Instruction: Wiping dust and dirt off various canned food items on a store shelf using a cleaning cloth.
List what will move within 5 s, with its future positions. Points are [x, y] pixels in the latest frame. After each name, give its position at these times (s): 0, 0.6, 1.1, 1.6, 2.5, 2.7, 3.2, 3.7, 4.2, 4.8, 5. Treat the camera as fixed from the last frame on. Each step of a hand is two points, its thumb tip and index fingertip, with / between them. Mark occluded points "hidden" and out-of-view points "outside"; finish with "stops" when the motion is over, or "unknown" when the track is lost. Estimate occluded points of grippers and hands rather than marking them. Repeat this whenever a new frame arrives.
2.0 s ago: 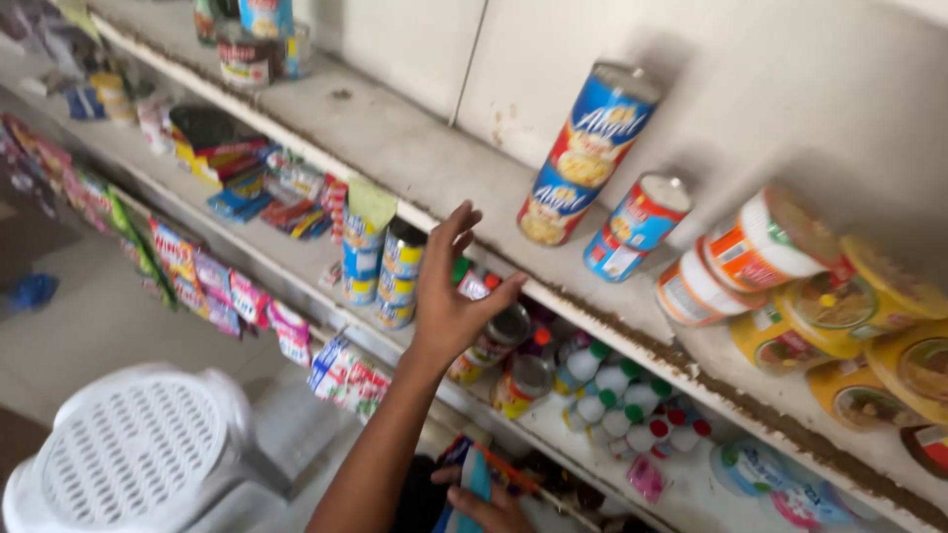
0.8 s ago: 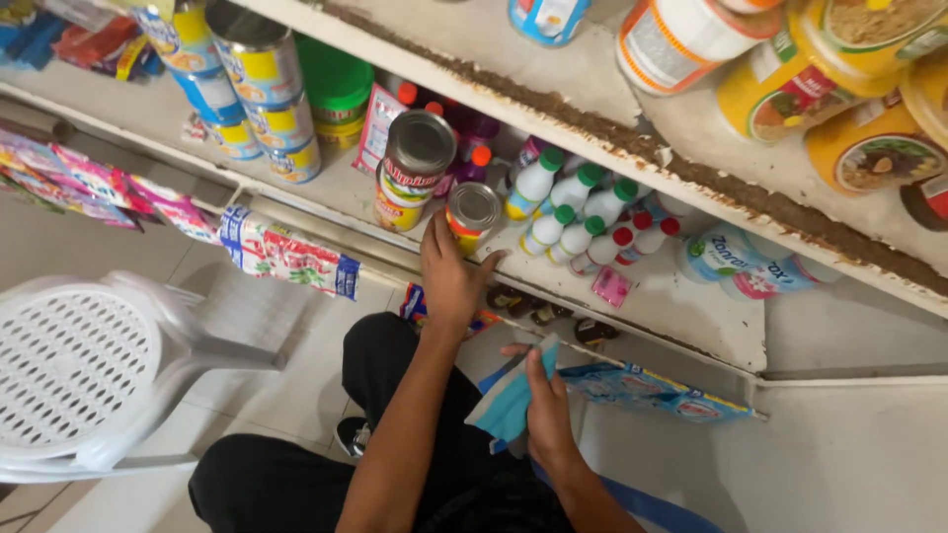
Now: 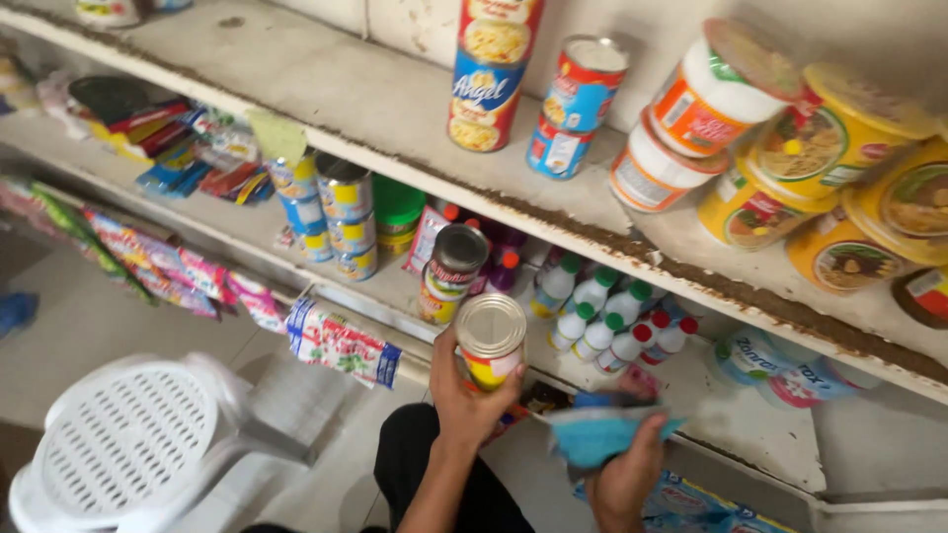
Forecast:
yellow and red Alaska milk can: [490, 341] outside hidden outside outside outside outside hidden hidden hidden outside
blue and grey cleaning cloth: [607, 431] [488, 427] outside outside outside outside outside outside outside outside outside
left hand: [518, 367]/[468, 323] outside/[403, 437] outside outside outside outside outside outside outside outside outside
right hand: [663, 423]/[628, 409] [537, 517]/[450, 308] outside/[415, 430] outside outside outside outside outside outside outside outside

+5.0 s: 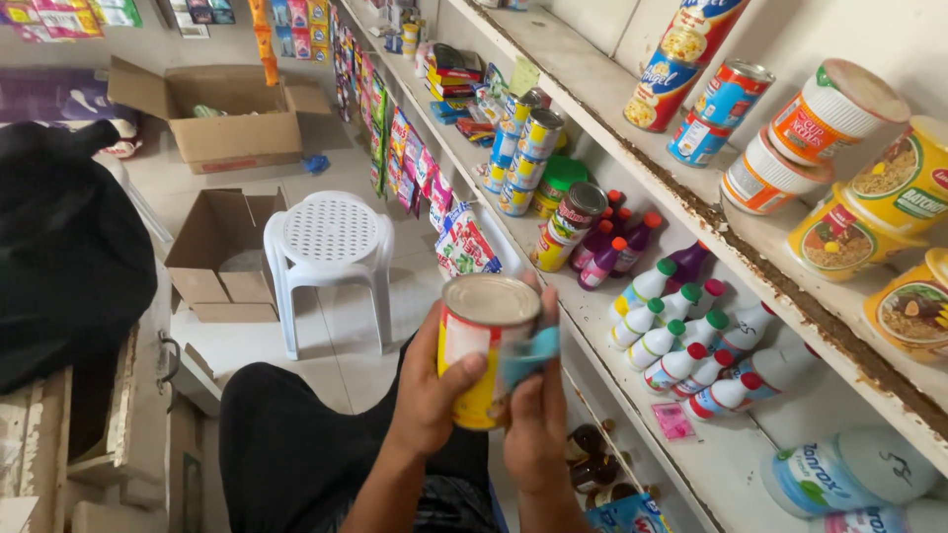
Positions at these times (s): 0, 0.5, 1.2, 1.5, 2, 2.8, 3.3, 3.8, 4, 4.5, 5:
yellow and red Alaska milk can: [486, 348] [484, 348] [480, 358] [462, 307] [465, 342] [453, 337] [455, 327] [433, 313] [468, 338] [483, 329] [487, 310]
blue and grey cleaning cloth: [529, 357] [555, 341] [561, 326] [480, 369] [538, 323] [518, 336] [501, 328] [443, 353] [539, 320] [492, 354] [492, 363]
left hand: [480, 364]/[482, 302] [482, 390]/[477, 296] [482, 400]/[479, 305] [473, 332]/[446, 276] [449, 362]/[462, 293] [447, 358]/[445, 285] [460, 337]/[447, 283] [426, 312]/[419, 280] [460, 339]/[467, 296] [477, 334]/[476, 292] [479, 326]/[471, 291]
right hand: [527, 375]/[547, 292] [545, 355]/[518, 317] [539, 305]/[498, 280] [463, 365]/[487, 300] [490, 343]/[523, 276] [466, 367]/[497, 278] [492, 328]/[520, 261] [458, 347]/[485, 275] [521, 309]/[527, 258] [512, 346]/[543, 281] [483, 381]/[546, 290]

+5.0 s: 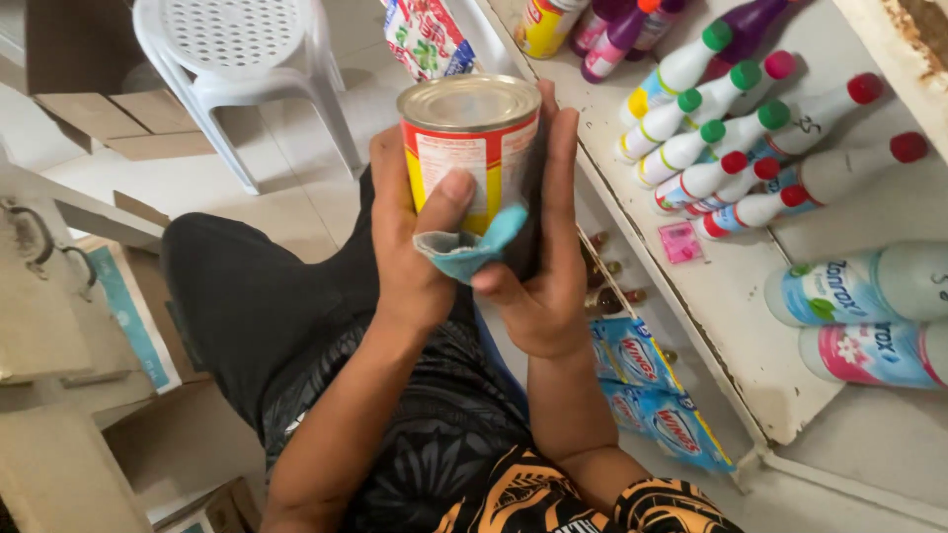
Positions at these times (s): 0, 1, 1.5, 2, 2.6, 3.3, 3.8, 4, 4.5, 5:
yellow and red Alaska milk can: [468, 155] [453, 159] [518, 214] [482, 213] [505, 247] [469, 228] [513, 265] [485, 207] [499, 188] [448, 164]
blue and grey cleaning cloth: [481, 246] [481, 233] [571, 204] [577, 201] [614, 239] [557, 275] [635, 259] [484, 276] [534, 232] [469, 212]
left hand: [457, 184]/[440, 124] [464, 181]/[401, 80] [467, 164]/[475, 96] [468, 190]/[466, 109] [501, 278]/[507, 135] [437, 258]/[446, 109] [501, 324]/[512, 157] [458, 215]/[449, 112] [529, 203]/[466, 91] [439, 171]/[395, 65]
right hand: [470, 279]/[564, 113] [488, 230]/[534, 135] [587, 199]/[608, 104] [526, 220]/[557, 109] [600, 207]/[605, 112] [569, 237]/[594, 145] [523, 297]/[590, 151] [509, 320]/[592, 154] [535, 230]/[597, 129] [430, 220]/[503, 117]

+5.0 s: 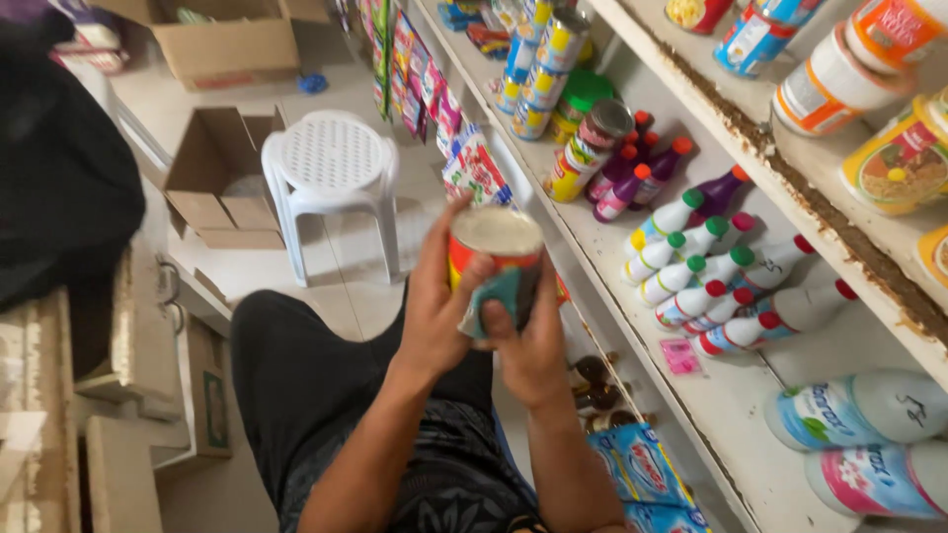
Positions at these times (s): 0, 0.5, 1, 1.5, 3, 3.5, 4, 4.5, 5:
yellow and red Alaska milk can: [495, 259] [440, 258] [438, 245] [388, 273] [443, 296] [470, 277] [445, 257] [428, 286] [453, 274]
blue and grey cleaning cloth: [501, 299] [462, 326] [458, 302] [434, 347] [460, 377] [512, 322] [447, 318] [461, 311] [505, 227]
left hand: [489, 262]/[469, 197] [373, 257]/[399, 195] [440, 265]/[404, 199] [338, 321]/[351, 202] [414, 305]/[449, 224] [493, 302]/[455, 224] [430, 266]/[450, 231] [404, 292]/[435, 238] [437, 287]/[437, 215]
right hand: [473, 299]/[530, 237] [432, 336]/[487, 245] [473, 251]/[484, 191] [433, 335]/[448, 240] [530, 312]/[482, 283] [540, 265]/[525, 197] [495, 268]/[472, 222] [508, 229]/[503, 227] [479, 283]/[483, 232]

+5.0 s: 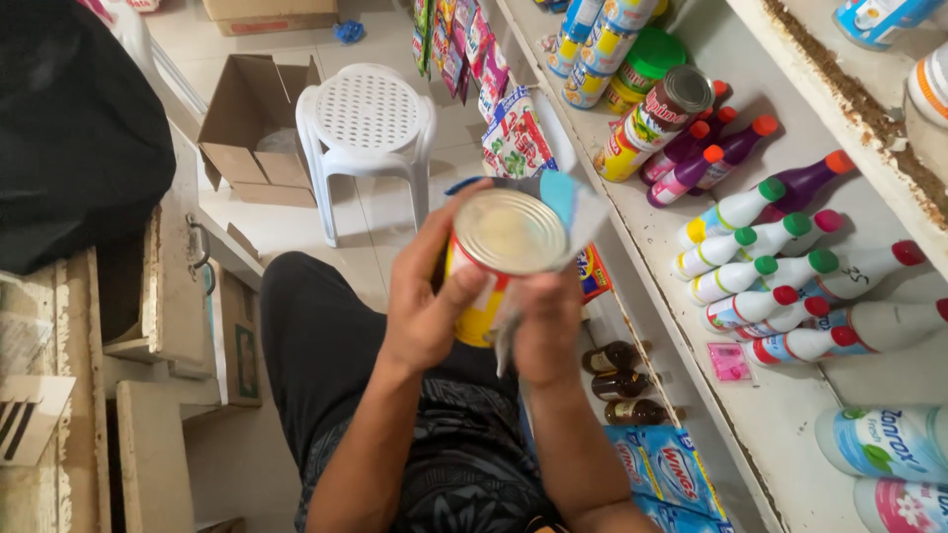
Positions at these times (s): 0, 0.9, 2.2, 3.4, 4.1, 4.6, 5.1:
yellow and red Alaska milk can: [504, 261] [518, 257] [443, 282] [496, 232] [424, 214] [514, 231] [494, 209]
blue and grey cleaning cloth: [563, 207] [563, 279] [527, 319] [511, 335] [495, 320] [523, 294] [523, 290]
left hand: [487, 275]/[488, 189] [543, 290]/[500, 179] [436, 316]/[433, 187] [559, 274]/[449, 185] [439, 206]/[382, 166] [506, 249]/[484, 179] [444, 177]/[475, 176]
right hand: [531, 271]/[534, 209] [554, 266]/[560, 205] [549, 308]/[505, 278] [565, 268]/[526, 250] [540, 279]/[500, 251] [557, 265]/[562, 217] [544, 253]/[552, 206]

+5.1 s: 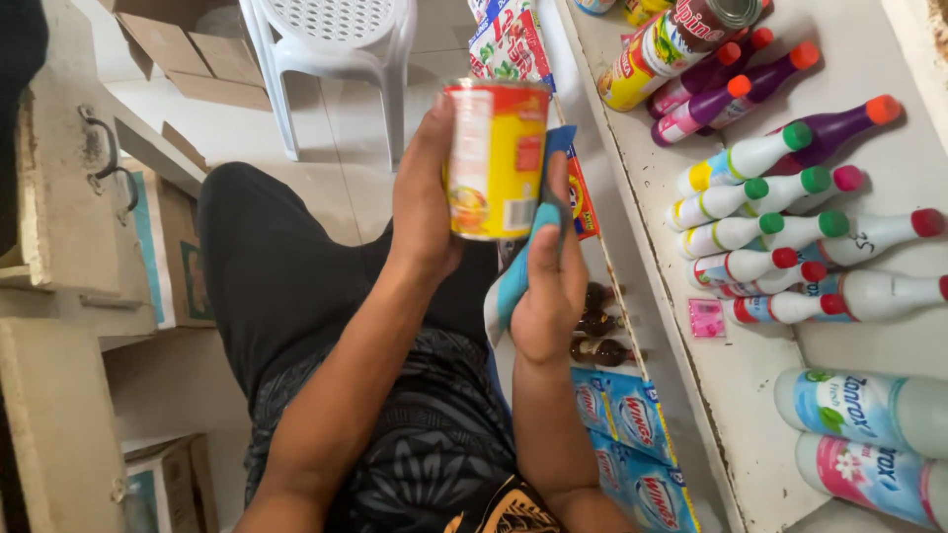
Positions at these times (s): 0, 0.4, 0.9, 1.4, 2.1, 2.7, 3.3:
yellow and red Alaska milk can: [495, 158] [524, 117] outside outside outside outside outside
blue and grey cleaning cloth: [523, 266] [522, 233] [592, 68] outside outside outside outside
left hand: [433, 112]/[472, 110] [470, 70]/[504, 81] outside outside outside outside outside
right hand: [554, 226]/[568, 161] [576, 171]/[562, 139] [605, 60]/[635, 17] outside outside outside outside

